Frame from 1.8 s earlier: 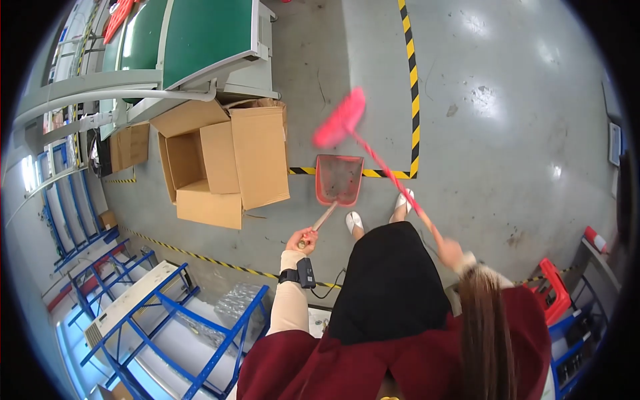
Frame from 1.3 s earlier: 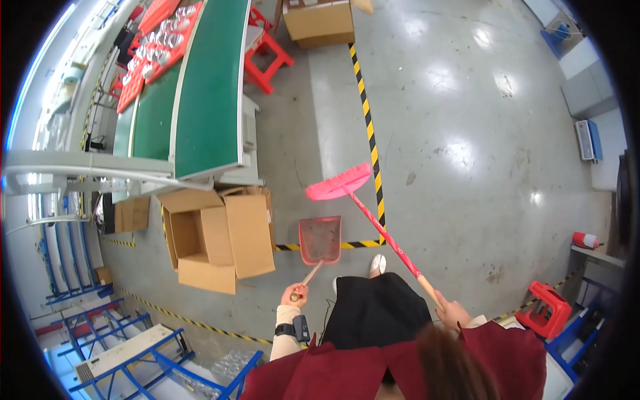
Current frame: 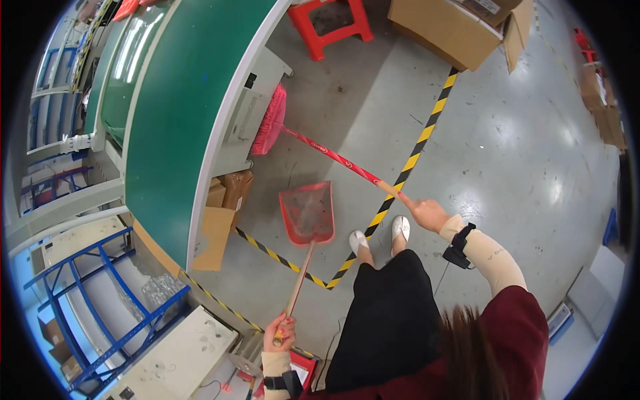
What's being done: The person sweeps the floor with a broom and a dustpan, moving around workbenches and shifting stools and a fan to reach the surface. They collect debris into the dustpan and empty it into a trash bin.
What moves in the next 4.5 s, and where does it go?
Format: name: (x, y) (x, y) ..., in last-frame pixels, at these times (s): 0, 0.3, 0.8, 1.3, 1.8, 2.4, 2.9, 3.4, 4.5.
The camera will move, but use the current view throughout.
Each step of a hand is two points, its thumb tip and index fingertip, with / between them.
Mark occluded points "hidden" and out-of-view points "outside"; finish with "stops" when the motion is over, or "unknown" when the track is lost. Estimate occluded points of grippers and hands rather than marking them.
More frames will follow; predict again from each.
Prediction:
pink broom with long handle: (334, 157) (320, 140) (372, 146) (331, 75) (392, 136) (407, 141) (464, 213) (475, 240) (575, 230)
red dustpan with wooden handle: (309, 221) (310, 207) (318, 201) (322, 192) (330, 182) (335, 179) (359, 179) (409, 184) (600, 162)
left hand: (281, 314)/(284, 318) (285, 311)/(287, 312) (287, 303)/(291, 300) (292, 298)/(295, 302) (300, 263)/(301, 261) (300, 239)/(299, 242) (311, 239)/(308, 241) (353, 215)/(350, 216) (596, 147)/(594, 149)
right hand: (416, 210)/(402, 192) (378, 173)/(362, 157) (461, 240)/(454, 219) (374, 128)/(368, 106) (463, 241)/(462, 212) (441, 242)/(445, 215) (466, 342)/(480, 319) (460, 345)/(469, 325) (553, 292)/(557, 282)

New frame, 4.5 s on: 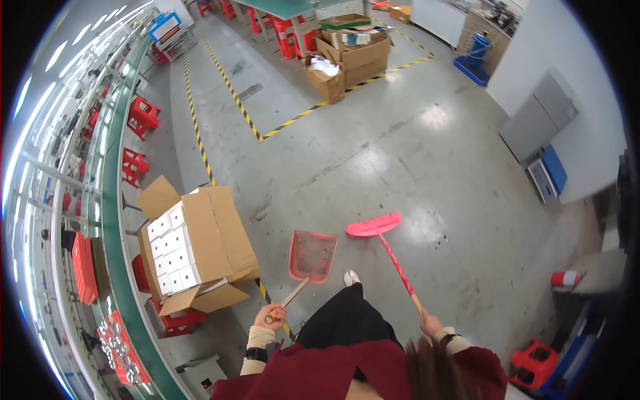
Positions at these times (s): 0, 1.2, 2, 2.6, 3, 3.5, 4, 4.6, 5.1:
pink broom with long handle: (394, 262) (262, 78) (242, 95) (254, 49) (265, 42) (261, 39) (244, 50) (219, 41) (198, 44)
red dustpan with wooden handle: (312, 261) (226, 95) (230, 124) (236, 93) (249, 71) (251, 70) (247, 70) (204, 62) (186, 63)
left hand: (277, 303)/(278, 305) (222, 113)/(224, 114) (235, 128)/(236, 128) (238, 101)/(237, 103) (244, 80)/(243, 80) (244, 79)/(242, 79) (241, 78)/(240, 78) (205, 67)/(205, 67) (183, 68)/(183, 69)
right hand: (422, 320)/(423, 305) (284, 80)/(282, 79) (270, 61)/(264, 67) (271, 43)/(273, 43) (274, 45)/(277, 44) (273, 40)/(274, 39) (267, 32)/(267, 34) (239, 31)/(240, 32) (214, 33)/(215, 35)

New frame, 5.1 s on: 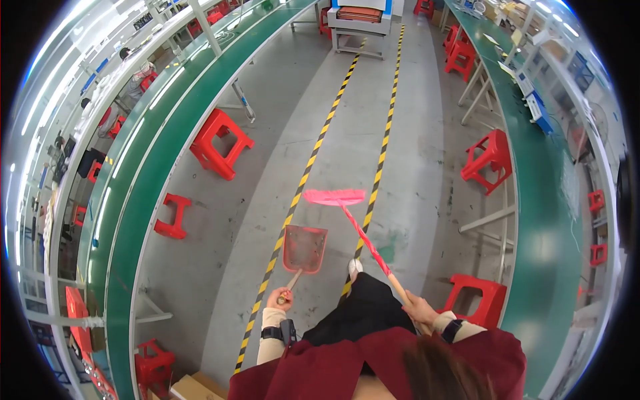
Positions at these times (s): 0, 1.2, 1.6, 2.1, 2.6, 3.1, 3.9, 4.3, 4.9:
pink broom with long handle: (366, 240) (308, 151) (348, 98) (382, 59) (375, 45) (371, 47) (411, 43) (433, 42) (434, 26)
red dustpan with wooden handle: (304, 253) (277, 165) (298, 127) (344, 76) (358, 59) (355, 59) (378, 50) (408, 34) (419, 21)
left hand: (285, 286)/(284, 288) (262, 180)/(260, 182) (285, 140)/(283, 140) (325, 82)/(323, 83) (347, 63)/(347, 64) (352, 63)/(351, 64) (369, 52)/(368, 52) (395, 33)/(393, 32) (412, 21)/(411, 21)
right hand: (405, 308)/(406, 292) (359, 161)/(355, 160) (389, 120)/(387, 120) (395, 79)/(397, 79) (389, 55)/(389, 56) (383, 57)/(384, 55) (424, 47)/(426, 51) (438, 47)/(440, 50) (440, 30)/(442, 33)

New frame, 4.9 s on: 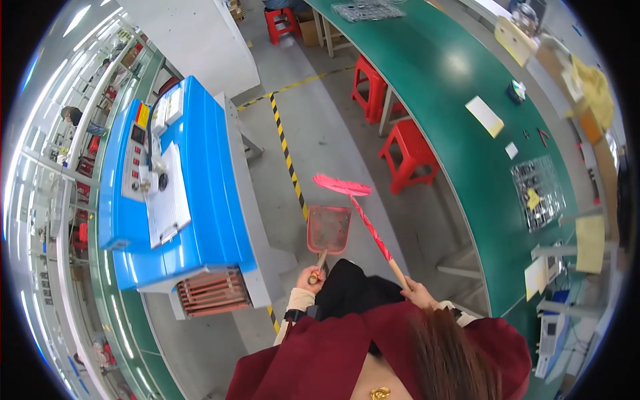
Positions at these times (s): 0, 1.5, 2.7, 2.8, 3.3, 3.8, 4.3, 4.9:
pink broom with long handle: (373, 233) (304, 34) (289, 33) (288, 33) (294, 40) (295, 34) (286, 34) (277, 87)
red dustpan with wooden handle: (328, 233) (281, 50) (279, 49) (278, 49) (276, 56) (272, 51) (267, 58) (305, 125)
left hand: (316, 266)/(315, 269) (274, 60)/(272, 60) (276, 55)/(275, 55) (275, 55)/(275, 55) (271, 63)/(270, 63) (274, 58)/(274, 59) (287, 59)/(288, 58) (327, 105)/(328, 102)
right hand: (402, 291)/(404, 274) (313, 41)/(317, 41) (304, 25)/(305, 27) (303, 26)/(305, 28) (307, 42)/(308, 40) (313, 29)/(314, 33) (310, 22)/(309, 25) (282, 57)/(280, 62)

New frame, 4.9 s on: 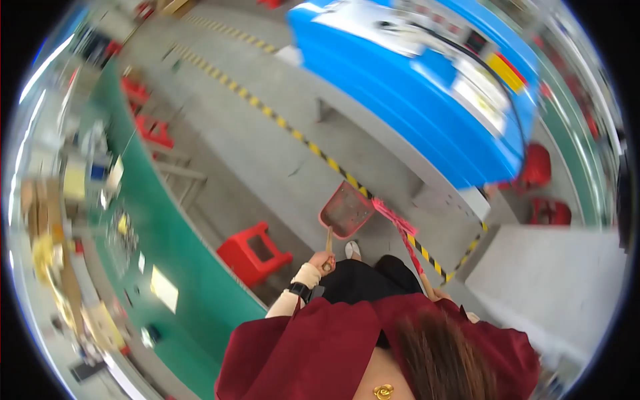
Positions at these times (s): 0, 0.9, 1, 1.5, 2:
pink broom with long handle: (411, 252) (219, 101) (210, 94) (188, 60) (165, 44)
red dustpan with wooden handle: (345, 213) (203, 142) (195, 135) (167, 88) (152, 70)
left hand: (333, 251)/(331, 254) (212, 165)/(213, 168) (203, 153)/(202, 155) (164, 104)/(164, 105) (151, 77)/(151, 78)
right hand: (426, 298)/(427, 291) (245, 104)/(249, 102) (230, 94)/(236, 93) (196, 59)/(199, 60) (173, 38)/(177, 38)

